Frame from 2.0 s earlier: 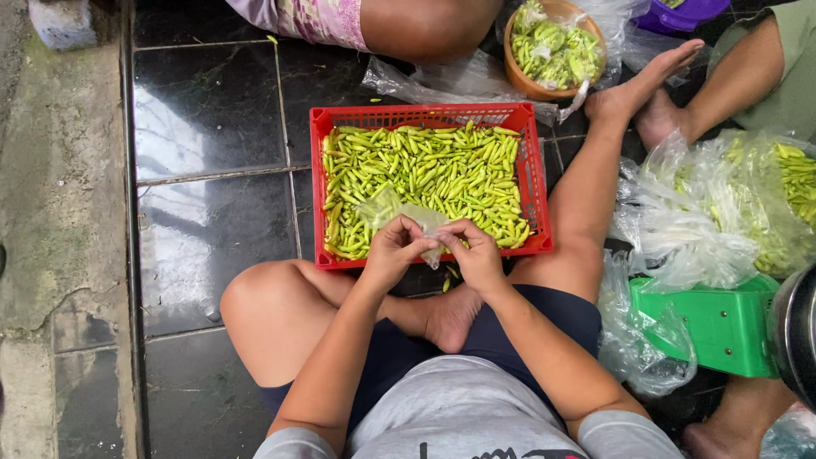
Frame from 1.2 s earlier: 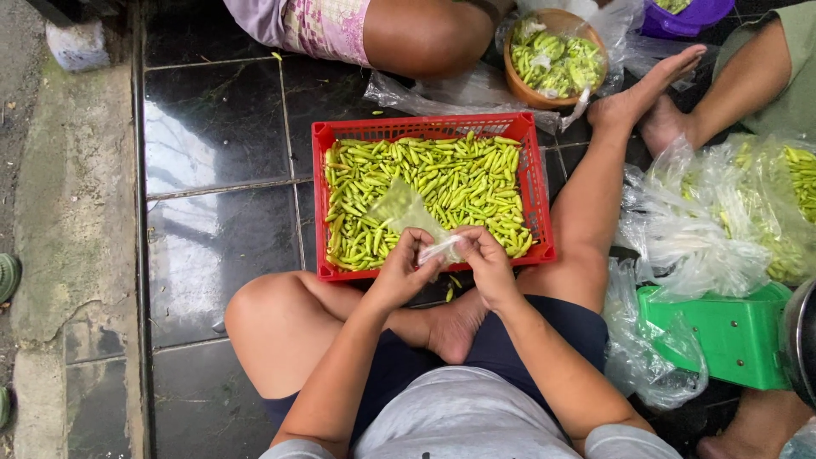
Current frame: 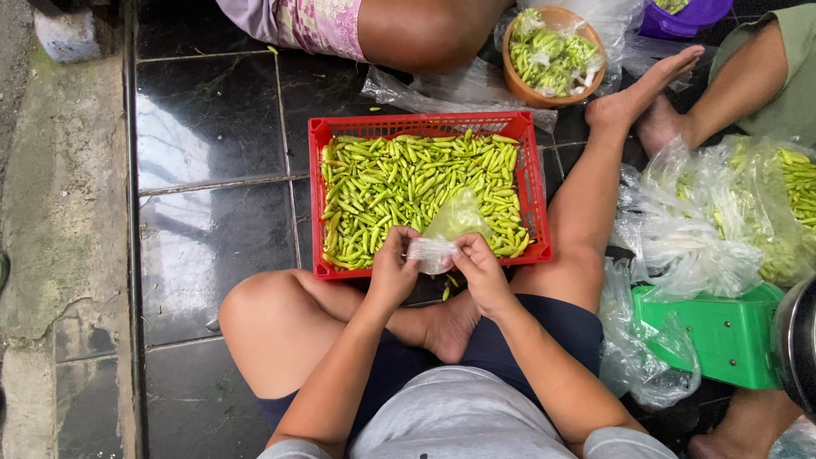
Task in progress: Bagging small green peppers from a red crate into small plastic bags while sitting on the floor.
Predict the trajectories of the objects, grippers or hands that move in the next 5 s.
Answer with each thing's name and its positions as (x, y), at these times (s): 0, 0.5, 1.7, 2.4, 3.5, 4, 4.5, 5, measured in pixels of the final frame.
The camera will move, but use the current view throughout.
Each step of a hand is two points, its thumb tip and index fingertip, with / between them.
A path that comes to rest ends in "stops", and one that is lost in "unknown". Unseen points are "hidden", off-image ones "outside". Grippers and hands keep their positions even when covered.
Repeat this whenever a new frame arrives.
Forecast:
small clear plastic bag: (446, 235) (441, 239) (437, 253) (307, 209) (340, 211) (363, 208) (396, 226) (393, 220)
left hand: (417, 253)/(415, 236) (422, 244)/(425, 250) (458, 298)/(440, 225) (335, 210)/(289, 191) (364, 214)/(317, 187) (387, 220)/(347, 181) (413, 245)/(391, 193) (416, 242)/(393, 189)
right hand: (455, 252)/(456, 245) (439, 271)/(450, 232) (447, 263)/(447, 240) (372, 246)/(352, 230) (362, 260)/(371, 232) (419, 242)/(411, 223) (403, 226)/(397, 224) (411, 214)/(396, 212)

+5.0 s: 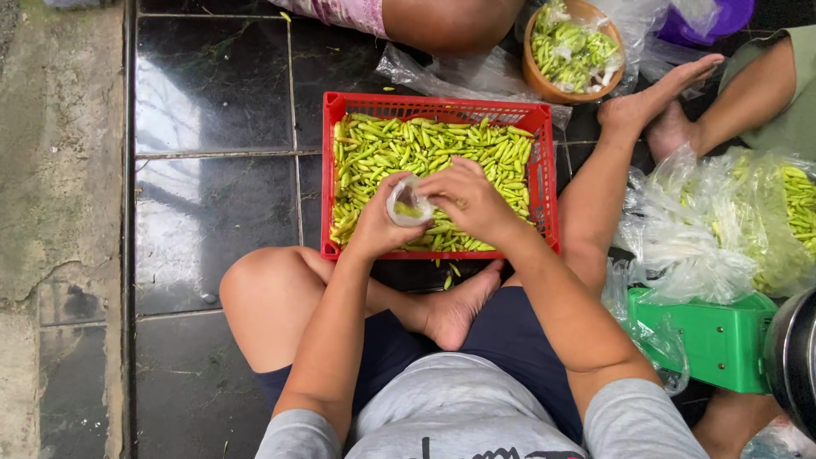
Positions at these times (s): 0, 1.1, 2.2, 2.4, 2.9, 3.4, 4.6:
left hand: (431, 227)/(412, 171) (434, 230)/(418, 176) (432, 220)/(409, 180) (429, 216)/(404, 178) (429, 218)/(401, 181) (422, 222)/(399, 184) (439, 222)/(415, 180)
right hand: (431, 199)/(417, 195) (465, 227)/(452, 204) (435, 211)/(406, 184) (429, 197)/(408, 185) (427, 192)/(418, 190) (413, 198)/(395, 182) (425, 188)/(428, 179)

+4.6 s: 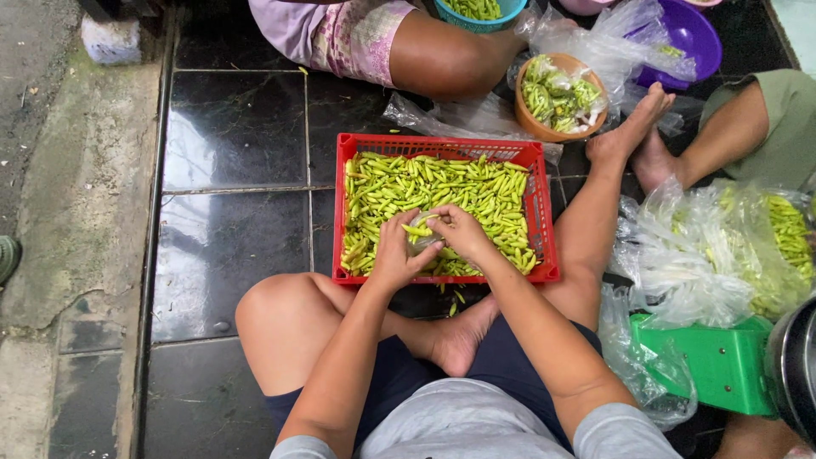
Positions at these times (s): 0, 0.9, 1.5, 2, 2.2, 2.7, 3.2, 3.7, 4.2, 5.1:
small clear plastic bag: (423, 233) (419, 243) (420, 241) (404, 221) (405, 220) (408, 224) (405, 221) (407, 225) (407, 223) (417, 226)
few small green peppers: hidden hidden hidden hidden hidden hidden (439, 219) (408, 219) (408, 223) hidden
left hand: (442, 247)/(418, 210) (421, 244)/(414, 215) (415, 245)/(390, 202) (391, 228)/(387, 214) (409, 222)/(391, 207) (397, 218)/(394, 214) (395, 214)/(393, 212) (395, 215)/(392, 214) (392, 214)/(391, 214) (405, 218)/(401, 216)
right hand: (428, 218)/(430, 210) (422, 243)/(429, 215) (429, 244)/(418, 243) (452, 209)/(444, 202) (423, 276)/(424, 227) (434, 258)/(428, 236) (451, 221)/(441, 209) (416, 223)/(407, 208) (436, 202)/(424, 180) (426, 219)/(427, 211)

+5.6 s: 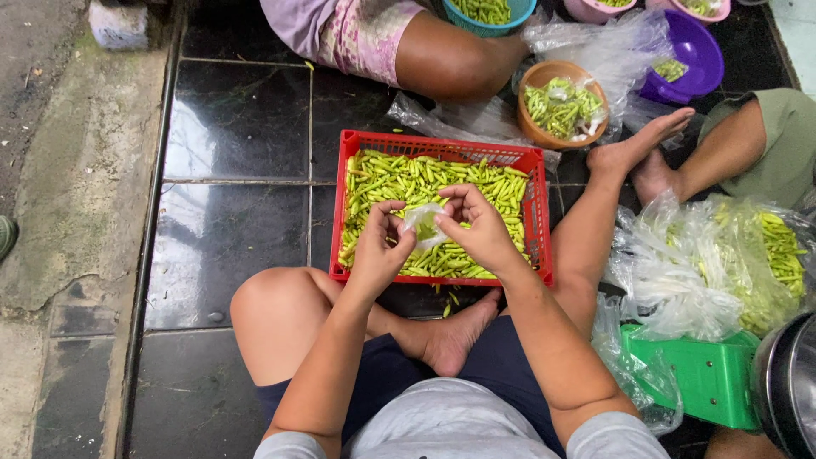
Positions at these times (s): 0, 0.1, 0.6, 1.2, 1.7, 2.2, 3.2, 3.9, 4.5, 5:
small clear plastic bag: (426, 226) (428, 231) (423, 246) (425, 251) (421, 239) (428, 243) (428, 238) (424, 231) (434, 244) (437, 263)
left hand: (412, 230)/(402, 208) (420, 238)/(411, 229) (423, 249)/(419, 246) (420, 243)/(413, 233) (405, 234)/(400, 232) (417, 235)/(409, 235) (416, 222)/(413, 224) (413, 219)/(410, 220) (434, 252)/(435, 231) (440, 262)/(443, 253)
right hand: (435, 221)/(441, 192) (437, 223)/(436, 195) (432, 235)/(427, 228) (433, 246)/(435, 215) (456, 210)/(450, 199) (431, 258)/(442, 243) (440, 224)/(420, 220) (436, 226)/(434, 213) (476, 204)/(484, 176) (446, 112)/(455, 147)

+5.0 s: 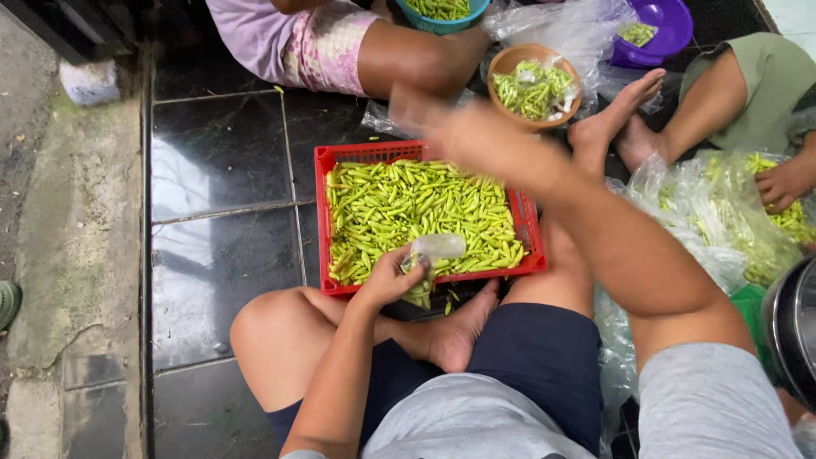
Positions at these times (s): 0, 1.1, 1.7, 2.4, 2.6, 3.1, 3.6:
small clear plastic bag: (425, 266) (428, 280) (427, 254) (450, 230) (444, 259) (451, 280) (427, 265)
left hand: (426, 265)/(429, 255) (413, 254)/(430, 261) (434, 271)/(426, 261) (410, 243)/(440, 262) (404, 243)/(425, 248) (440, 302)/(436, 244) (430, 280)/(405, 226)
right hand: (396, 120)/(416, 152) (428, 241)/(420, 240) (463, 208)/(461, 192) (410, 228)/(425, 218) (418, 250)/(407, 272) (440, 257)/(434, 260) (431, 257)/(420, 253)

